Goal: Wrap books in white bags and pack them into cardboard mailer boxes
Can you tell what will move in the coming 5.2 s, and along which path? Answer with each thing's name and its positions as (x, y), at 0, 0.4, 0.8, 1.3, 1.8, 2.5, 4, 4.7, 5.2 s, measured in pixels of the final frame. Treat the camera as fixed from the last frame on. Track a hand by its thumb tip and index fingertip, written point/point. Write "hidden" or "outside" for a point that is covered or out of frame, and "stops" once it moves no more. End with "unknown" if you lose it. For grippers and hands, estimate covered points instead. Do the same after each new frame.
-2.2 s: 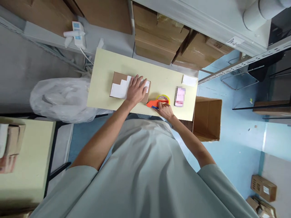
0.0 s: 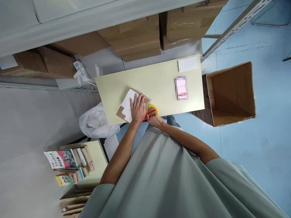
orange and blue tape dispenser: (151, 113) (165, 95) (159, 93) (153, 108) (162, 100) (159, 84) outside outside outside
left hand: (144, 104)/(145, 95) (145, 104)/(145, 96) (143, 103)/(141, 95) (145, 106)/(144, 98) (145, 107)/(144, 99) (146, 109)/(147, 101) (107, 23)/(115, 27) (116, 83)/(115, 79) (124, 87)/(121, 87)
right hand: (150, 117)/(149, 117) (163, 100)/(164, 97) (160, 97)/(160, 94) (155, 112)/(152, 112) (162, 104)/(162, 101) (159, 90)/(160, 86) outside (136, 59)/(144, 51) (152, 101)/(148, 104)

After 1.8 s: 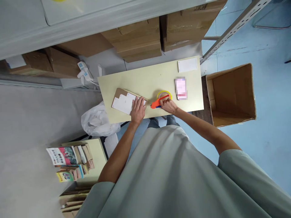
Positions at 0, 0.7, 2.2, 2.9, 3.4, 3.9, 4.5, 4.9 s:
small cardboard mailer box: (130, 103) (131, 102) (127, 105) (127, 105) (131, 105) (140, 101) (142, 104) (144, 104)
orange and blue tape dispenser: (161, 100) (159, 84) outside outside stops
left hand: (145, 106)/(144, 98) (146, 108)/(147, 100) (108, 25)/(115, 29) (116, 83)/(116, 78) (124, 86)/(122, 86) (128, 99)/(126, 97) (157, 101)/(155, 97) (153, 101)/(154, 100)
right hand: (162, 104)/(162, 101) (158, 90)/(159, 86) outside (136, 59)/(143, 52) (152, 100)/(148, 104) (164, 96)/(160, 95) (163, 99)/(162, 97) (163, 99)/(161, 97)

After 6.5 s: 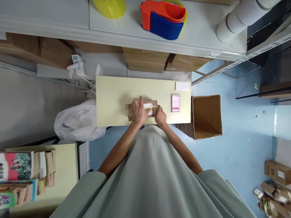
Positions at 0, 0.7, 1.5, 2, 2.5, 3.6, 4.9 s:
small cardboard mailer box: (142, 110) (139, 109) (146, 103) stops
white shipping label: (182, 87) (182, 87) (182, 87) (182, 87) (182, 87) (182, 86) (170, 84)
left hand: (149, 107)/(141, 97) (136, 109)/(130, 111) (129, 108)/(132, 104) (149, 95)/(150, 94) (172, 93)/(172, 86) (177, 85)/(176, 85) (166, 79)/(165, 83)
right hand: (153, 108)/(157, 106) (150, 107)/(153, 111) (160, 115)/(159, 109) (178, 101)/(176, 99) (187, 89)/(186, 89) (190, 85)/(186, 88) (175, 81)/(175, 86)

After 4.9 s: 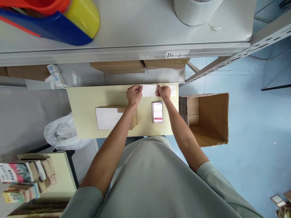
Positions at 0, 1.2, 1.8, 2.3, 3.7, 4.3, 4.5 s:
white shipping label: (149, 91) (137, 109) (145, 127) (151, 120) (97, 141) (50, 154) (43, 158)
left hand: (141, 85)/(142, 90) (128, 109)/(129, 109) (136, 125)/(136, 126) (143, 126)/(143, 124) (90, 154)/(93, 151) (39, 167)/(49, 163) (39, 167)/(41, 157)

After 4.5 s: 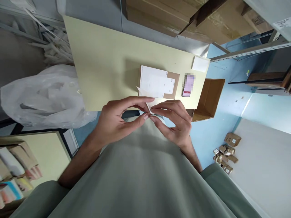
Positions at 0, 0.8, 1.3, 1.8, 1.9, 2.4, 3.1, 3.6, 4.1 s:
white shipping label: (146, 105) (143, 120) (156, 102) (167, 105) (162, 106) (174, 100) (170, 91) (168, 96) (161, 87)
white label backing paper: hidden hidden (126, 93) outside outside hidden hidden hidden hidden
left hand: (149, 114)/(154, 101) (143, 123)/(143, 105) (112, 97)/(100, 83) (9, 57)/outside (19, 59)/outside unknown
right hand: (152, 117)/(147, 111) (148, 124)/(142, 122) (176, 113)/(173, 115) (175, 112)/(173, 115) (174, 112)/(173, 114) (180, 108)/(178, 110) (178, 102)/(175, 100) (183, 97)/(179, 100) (172, 87)/(170, 91)

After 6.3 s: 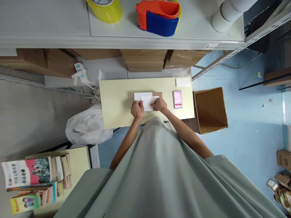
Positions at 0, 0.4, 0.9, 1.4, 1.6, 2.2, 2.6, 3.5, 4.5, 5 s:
small cardboard mailer box: (148, 101) (148, 101) (148, 101) (148, 102) (149, 102) (147, 102) (155, 108) (184, 134) (210, 109) (194, 104)
white shipping label: (150, 102) (149, 103) (147, 104) (147, 103) (149, 102) (147, 102) (155, 108) (186, 131) hidden hidden
left hand: (141, 101)/(141, 103) (141, 101)/(142, 103) (142, 104)/(141, 105) (142, 107)/(140, 105) (141, 107)/(139, 105) (139, 107)/(127, 104) unknown
right hand: (152, 105)/(154, 107) (144, 102)/(147, 105) (142, 99)/(146, 105) (143, 99)/(147, 105) (154, 99)/(156, 105) (156, 105)/(159, 105) (165, 107)/(167, 107) (198, 137)/(193, 140) unknown

